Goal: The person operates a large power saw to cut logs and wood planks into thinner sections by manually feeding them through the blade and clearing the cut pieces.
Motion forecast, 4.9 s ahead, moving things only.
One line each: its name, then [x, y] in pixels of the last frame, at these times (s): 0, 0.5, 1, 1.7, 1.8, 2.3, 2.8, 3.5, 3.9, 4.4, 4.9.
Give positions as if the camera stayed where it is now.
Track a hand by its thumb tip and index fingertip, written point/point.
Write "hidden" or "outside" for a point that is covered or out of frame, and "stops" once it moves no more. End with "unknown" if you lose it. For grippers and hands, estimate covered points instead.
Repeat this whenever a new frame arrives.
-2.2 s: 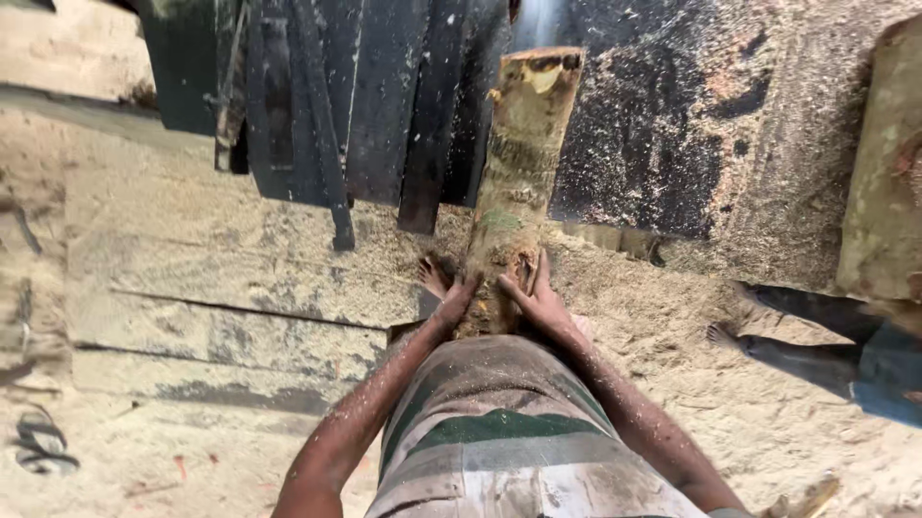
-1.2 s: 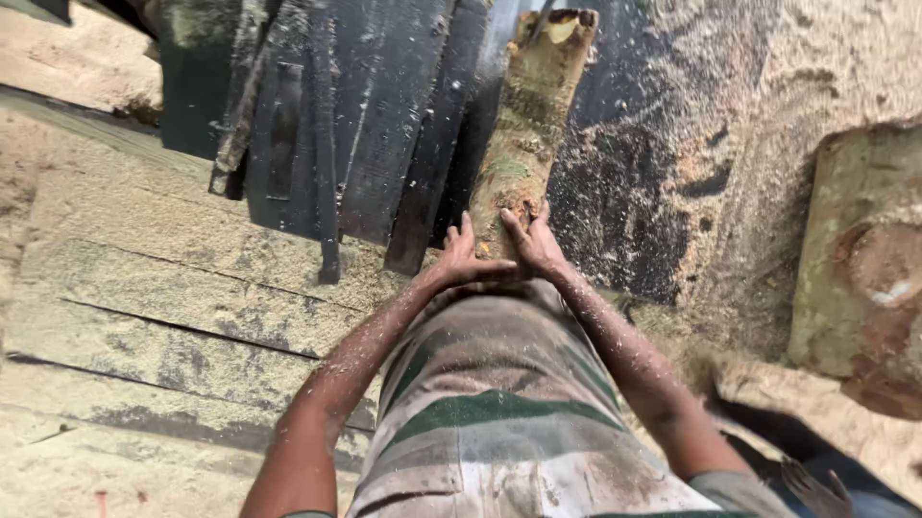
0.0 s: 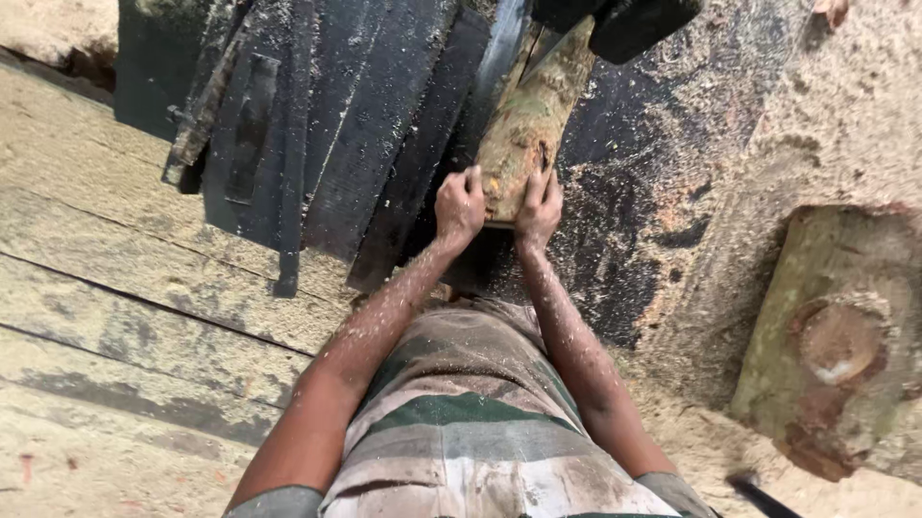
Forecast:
narrow bark-covered log: [533, 122] [539, 92] [530, 78] [646, 48] [646, 48] [646, 48] [515, 262] [452, 186] [476, 144] [491, 86] [500, 65]
long dark metal guide bar: [421, 148] [421, 148] [421, 148] [406, 165] [390, 162] [431, 106] stops
left hand: [474, 167]/[470, 181] [491, 98]/[490, 120] [397, 327]/[395, 323] [364, 324]/[326, 317] [349, 325]/[294, 325] [375, 404]/[345, 394] [414, 403]/[411, 358] [364, 304]/[366, 276] [391, 243]/[394, 219] [427, 147]/[435, 113] [452, 69]/[459, 34]
right hand: [538, 172]/[555, 170] [563, 109]/[574, 114] [570, 78]/[576, 82] [392, 244]/[423, 216] [361, 242]/[400, 212] [580, 257]/[572, 246] [450, 301]/[535, 285] [397, 214]/[478, 201] [426, 201]/[488, 210] [455, 112]/[499, 132] [466, 259]/[507, 221]

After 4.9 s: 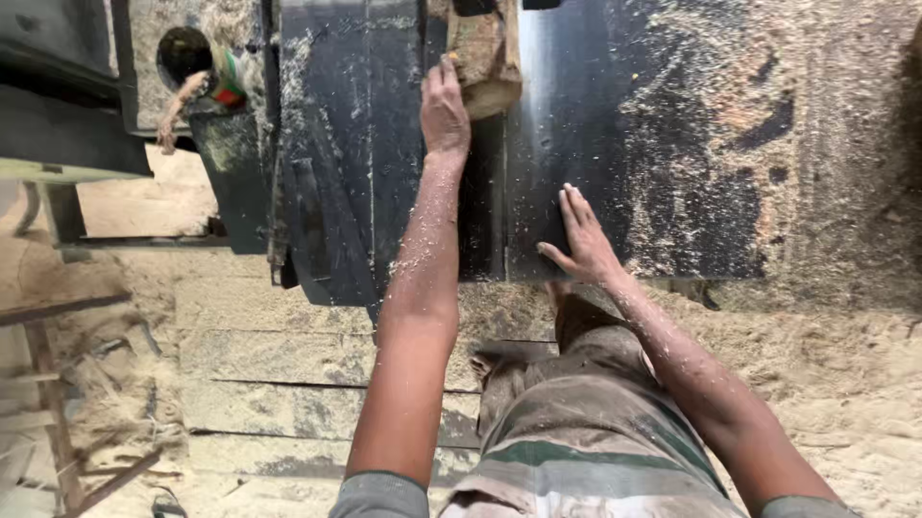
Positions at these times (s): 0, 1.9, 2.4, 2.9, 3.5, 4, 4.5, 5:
narrow bark-covered log: [484, 50] outside hidden hidden hidden hidden hidden hidden
thick knotty log: hidden hidden hidden outside [799, 261] [652, 260] [681, 290] [637, 220]
left hand: [447, 81]/[436, 48] [603, 340]/[581, 328] [585, 431]/[570, 428] [532, 462]/[527, 454] [632, 381]/[611, 357] [637, 383]/[610, 368] [745, 484]/[661, 418] outside

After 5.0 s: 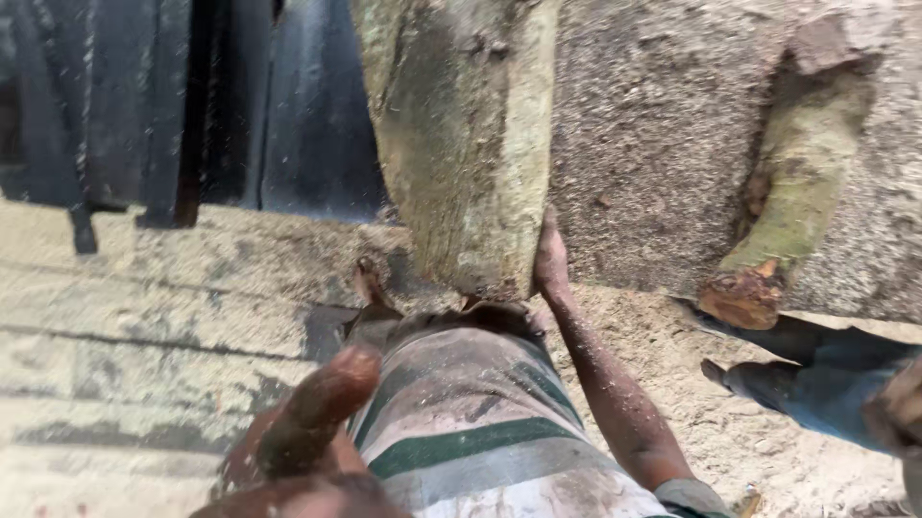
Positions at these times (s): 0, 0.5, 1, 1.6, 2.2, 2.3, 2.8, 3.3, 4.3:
long dark metal guide bar: [173, 104] [173, 104] [173, 104] [173, 104] [173, 104] [173, 104] [22, 122] [91, 114] [60, 232]
thick knotty log: [468, 129] [454, 79] [470, 135] [486, 123] [473, 90] [458, 53] [451, 73] [457, 88] [471, 113]
left hand: outside/[325, 301] [611, 470]/[566, 264] [619, 508]/[608, 385] [500, 390]/[478, 301] [259, 242]/[275, 252] [185, 218]/[190, 236] [231, 238]/[244, 241] [282, 275]/[271, 270] [344, 158]/[368, 181]
right hand: [551, 211]/[537, 213] [559, 177]/[555, 169] [543, 224]/[544, 205] [696, 276]/[690, 247] [544, 210]/[573, 172] [507, 176]/[547, 141] [487, 147]/[540, 120] [489, 153]/[536, 134] [546, 185]/[540, 183]

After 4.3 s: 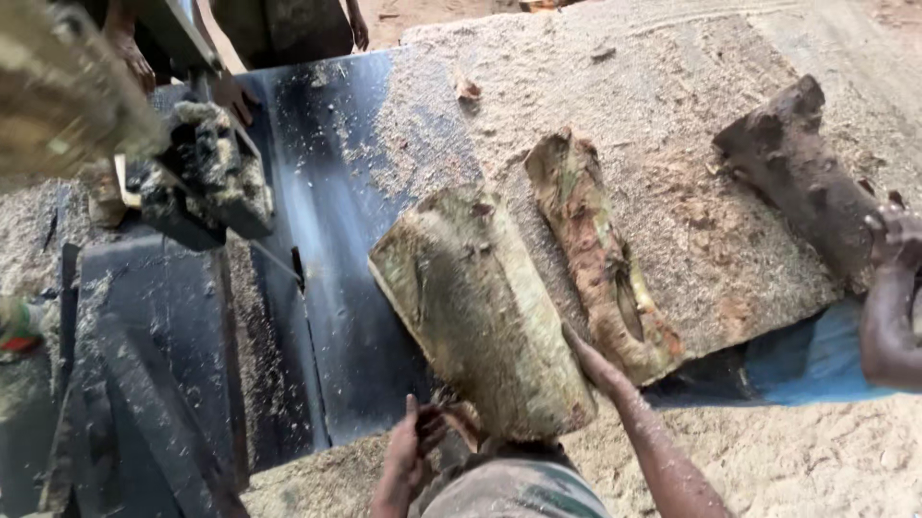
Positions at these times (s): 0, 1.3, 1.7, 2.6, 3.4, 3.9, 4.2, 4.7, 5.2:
thick knotty log: [483, 309] [473, 440] [444, 437] [421, 441] [390, 413] [358, 372] [343, 369] [343, 362] [329, 363]
left hand: [409, 398]/[432, 406] outside outside/[403, 517] outside [356, 505]/[383, 492] [333, 462]/[358, 465] [392, 466]/[408, 468] [388, 452]/[398, 431] [377, 449]/[381, 455]
right hand: [570, 325]/[561, 326] [552, 460]/[523, 468] [519, 441]/[503, 436] [505, 437]/[489, 433] [456, 460]/[478, 415] [421, 415]/[454, 380] [417, 442]/[453, 394] [402, 448]/[441, 393] [394, 427]/[432, 378]

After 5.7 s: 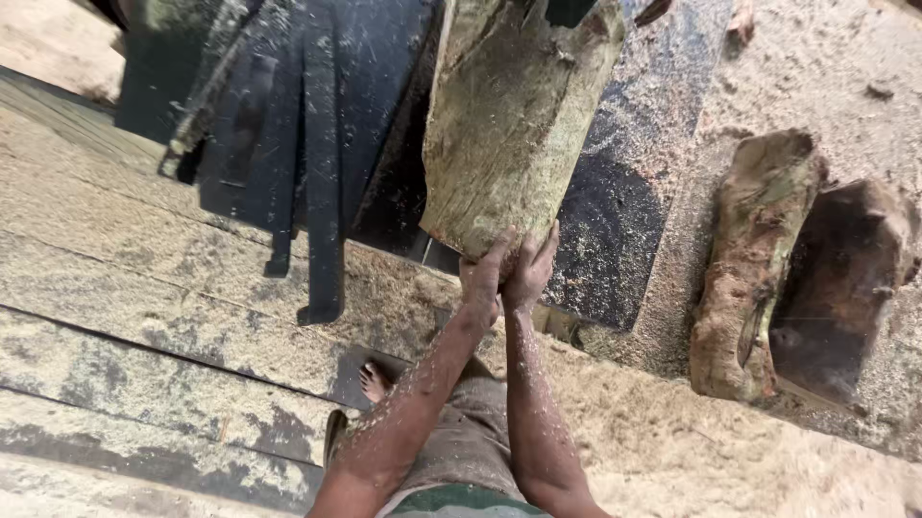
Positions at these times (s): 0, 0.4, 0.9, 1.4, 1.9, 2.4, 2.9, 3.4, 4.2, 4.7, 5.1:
thick knotty log: [511, 118] [514, 118] [517, 104] [520, 95] [525, 87] [548, 88] [650, 64] [659, 110] [673, 180] [600, 278] [568, 298]
left hand: [507, 234]/[507, 239] [518, 211]/[494, 217] [526, 192]/[515, 190] [534, 162]/[526, 171] [540, 112]/[538, 124] [454, 344]/[448, 337] [360, 480]/[347, 483] [367, 432]/[351, 434] [414, 385]/[390, 376] [518, 354]/[515, 390] [506, 405]/[478, 389]
right hand: [513, 233]/[536, 215] [535, 213]/[559, 196] [549, 194]/[570, 181] [558, 170]/[578, 161] [569, 112]/[586, 112] [606, 68]/[620, 62] [678, 102]/[696, 99] [650, 132]/[674, 117] [626, 150]/[680, 124] [570, 340]/[649, 337] [534, 346]/[605, 345]

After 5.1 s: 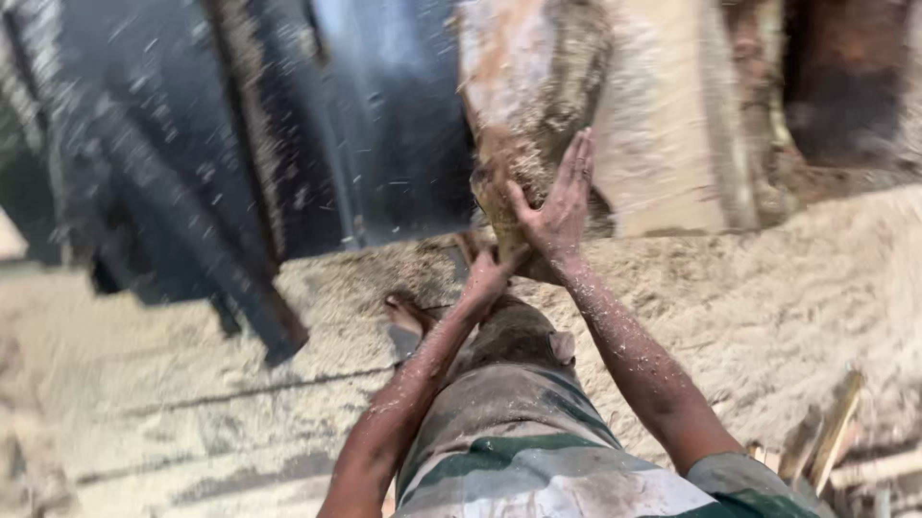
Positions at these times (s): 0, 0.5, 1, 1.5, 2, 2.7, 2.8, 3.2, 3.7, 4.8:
thick knotty log: [533, 108] [436, 222] [422, 163] [412, 138] [401, 112] [401, 100] [400, 82] [396, 57] outside hidden
left hand: [528, 250]/[506, 248] [456, 337]/[433, 308] [433, 295]/[404, 262] [393, 263]/[391, 220] [409, 268]/[394, 253] [409, 215]/[435, 224] [413, 211]/[437, 222] [408, 183]/[417, 205] [382, 101]/[397, 123] [351, 316]/[354, 307]
right hand: [514, 181]/[588, 136] [446, 293]/[486, 250] [435, 212]/[477, 176] [431, 171]/[472, 138] [415, 178]/[459, 125] [442, 238]/[450, 186] [441, 233]/[446, 183] [437, 206]/[436, 151] [419, 123]/[413, 59] [373, 205]/[381, 161]

